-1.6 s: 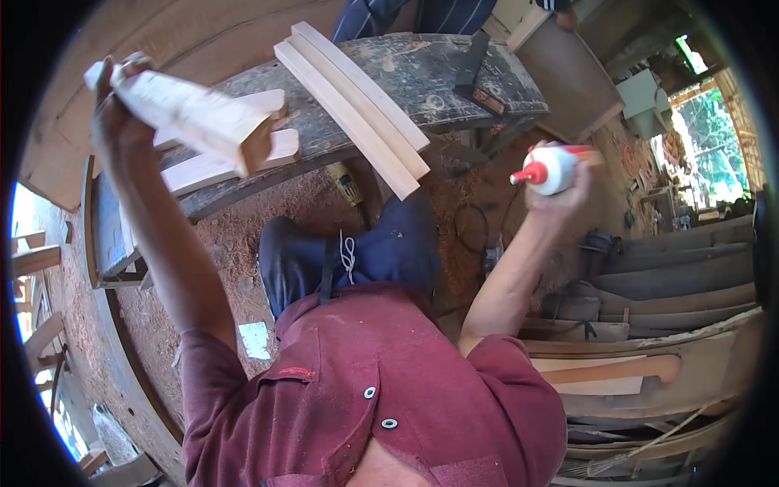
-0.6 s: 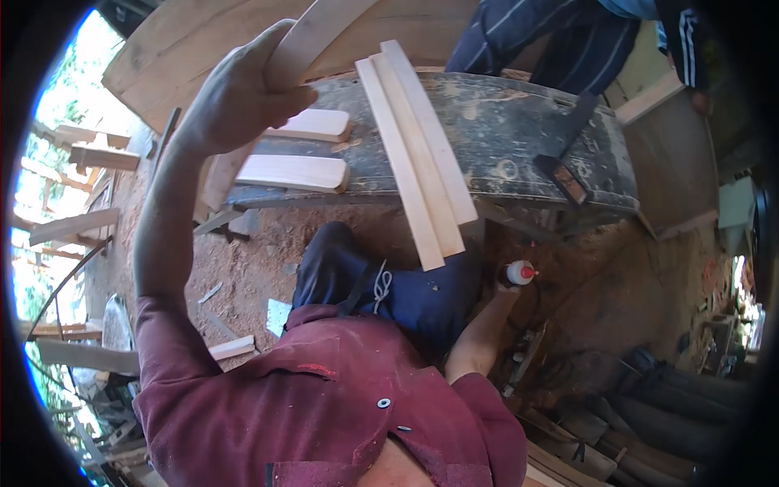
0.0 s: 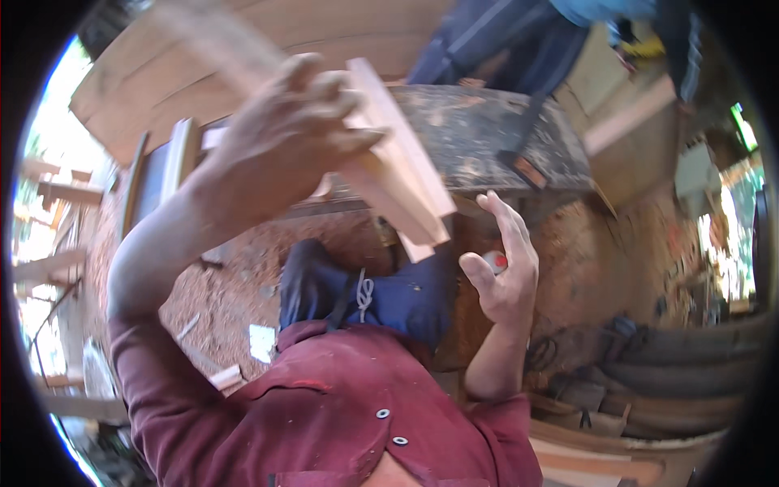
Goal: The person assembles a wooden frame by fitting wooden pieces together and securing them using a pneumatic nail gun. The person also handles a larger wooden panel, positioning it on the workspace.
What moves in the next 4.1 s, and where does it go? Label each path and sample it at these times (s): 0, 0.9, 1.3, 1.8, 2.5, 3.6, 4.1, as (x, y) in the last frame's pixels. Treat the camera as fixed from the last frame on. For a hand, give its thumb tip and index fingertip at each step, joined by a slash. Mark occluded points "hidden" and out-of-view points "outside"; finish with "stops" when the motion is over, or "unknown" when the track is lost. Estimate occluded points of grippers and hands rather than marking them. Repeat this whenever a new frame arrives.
long knotted wooden bar: (310, 122) (463, 55) (395, 50) (340, 87) (291, 105) (277, 69) (271, 61)
left hand: (333, 143)/(378, 127) (294, 210)/(290, 173) (309, 215)/(313, 186) (293, 173)/(271, 131) (242, 9)/outside (238, 28)/(269, 12) (229, 30)/(260, 11)
right hand: (460, 252)/(502, 192) (405, 170)/(411, 138) (348, 156)/(358, 123) (323, 173)/(329, 141) (314, 181)/(321, 155) (320, 202)/(335, 182) (318, 197)/(336, 180)

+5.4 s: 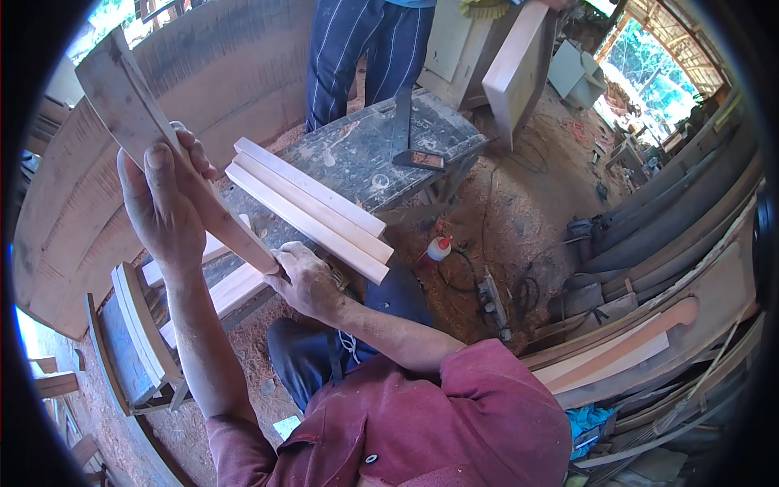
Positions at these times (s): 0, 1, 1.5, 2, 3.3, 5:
long knotted wooden bar: (185, 177) (198, 220) hidden hidden (140, 249) (175, 326)
left hand: (155, 154)/(172, 126) (126, 162)/(142, 133) unknown
right hand: (272, 276)/(277, 257) (443, 219)/(449, 200) (496, 312)/(496, 313) (466, 344)/(470, 343) (453, 205)/(455, 206) (481, 222)/(489, 220)

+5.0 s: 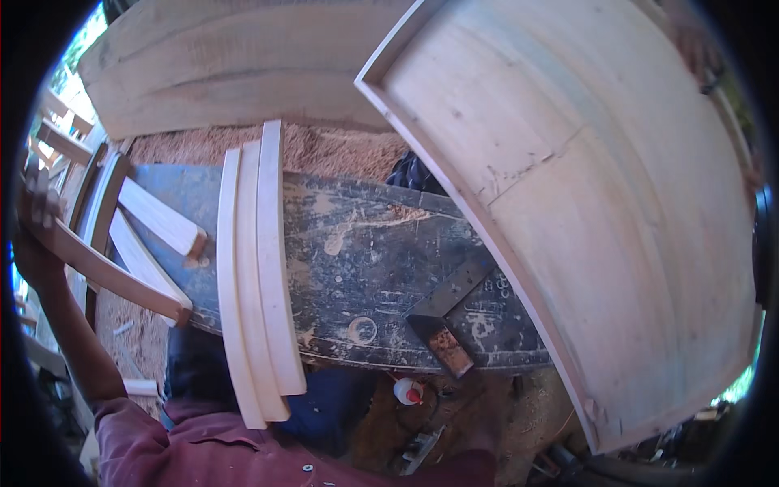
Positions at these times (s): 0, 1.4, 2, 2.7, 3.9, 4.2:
long knotted wooden bar: (97, 268) (118, 225) (78, 311) (71, 281) (59, 301) (63, 253)
short wooden slat with rounded end: (144, 265) (144, 265) (108, 299) (89, 305) (68, 329) (61, 311)
stack of long pale wooden bars: (258, 280) (258, 280) (258, 280) (243, 306) (291, 271) (268, 302)
right hand: (488, 379)/(498, 382) (336, 461)/(349, 465) (338, 447)/(352, 451) (181, 303)/(175, 280) (276, 284)/(296, 245) (197, 297)/(217, 250)

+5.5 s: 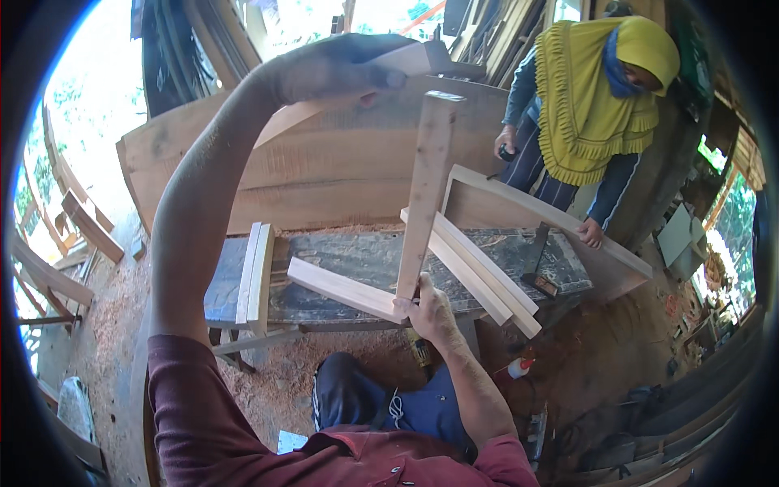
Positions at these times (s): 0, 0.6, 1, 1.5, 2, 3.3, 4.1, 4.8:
long knotted wooden bar: (425, 195) (412, 198) (430, 221) (420, 214) (398, 235) (406, 267) (407, 247) (409, 242)
short wooden slat with rounded end: (347, 291) (347, 291) (347, 291) (347, 291) (347, 291) (347, 291) (363, 293) (359, 291)
short wooden slat with rounded end: (341, 88) (285, 169) (301, 290) (320, 305) (319, 319) (319, 313) (308, 288) (329, 316)
left hand: (403, 75)/(415, 73) (311, 83)/(340, 97) (320, 218)/(349, 230) (323, 236)/(358, 247) (340, 269)/(349, 280) (366, 299)/(349, 269) (359, 266)/(355, 252) (376, 303)/(363, 276)
right hand: (401, 299)/(414, 284) (394, 298)/(407, 285) (399, 294)/(412, 277) (397, 299)/(414, 282) (379, 298)/(413, 258) (391, 310)/(412, 290) (391, 320)/(406, 292) (393, 316)/(408, 287)

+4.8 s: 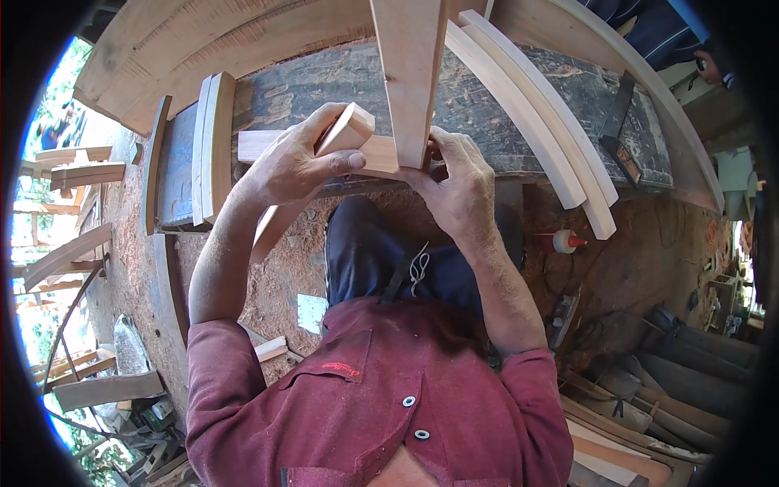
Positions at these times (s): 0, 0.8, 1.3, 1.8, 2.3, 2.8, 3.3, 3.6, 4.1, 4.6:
long knotted wooden bar: (410, 55) (438, 36) (432, 59) (439, 64) (445, 29) outside outside outside (368, 3) (376, 4)
short wooden slat with rounded end: (329, 151) (305, 152) (301, 154) (301, 156) (316, 153) (329, 152) stops
left hand: (369, 160)/(353, 111) (375, 166)/(358, 117) (373, 162)/(359, 120) (374, 162)/(362, 116) (366, 160)/(359, 116) (349, 147)/(344, 102) unknown
right hand: (402, 173)/(426, 127) (410, 174)/(439, 136) (420, 162)/(440, 145) (434, 161)/(446, 132) (429, 167)/(438, 133) (431, 173)/(470, 91) unknown

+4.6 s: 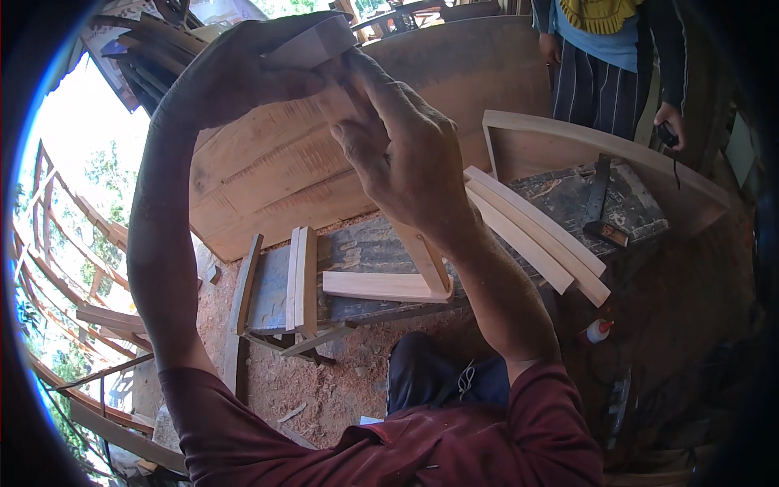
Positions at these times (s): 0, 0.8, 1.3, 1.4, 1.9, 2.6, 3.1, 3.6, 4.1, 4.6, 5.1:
long knotted wooden bar: (396, 201) (388, 181) (324, 99) (322, 96) (322, 100) (374, 184) (372, 182) (378, 183) (377, 184) (307, 92) (314, 80)
short wooden slat with rounded end: (278, 63) (269, 62) (245, 85) (241, 81) (248, 82) (259, 68) (258, 69) (258, 76) (250, 72) (252, 65) (261, 58)
left hand: (313, 84)/(327, 30) (309, 72)/(316, 34) (312, 62)/(321, 21) (308, 61)/(315, 25) (310, 57)/(319, 24) (298, 72)/(314, 29) (297, 76)/(322, 27) (323, 72)/(332, 22) (306, 66)/(314, 20) (268, 76)/(283, 18) (280, 79)/(302, 29)
right hand: (346, 125)/(362, 47) (348, 125)/(373, 48) (358, 124)/(376, 42) (355, 126)/(371, 43) (356, 125)/(363, 44) (352, 122)/(360, 44) (349, 120)/(358, 44) (360, 120)/(370, 41) (356, 120)/(368, 51) (330, 116)/(352, 81) (331, 83)/(341, 77)

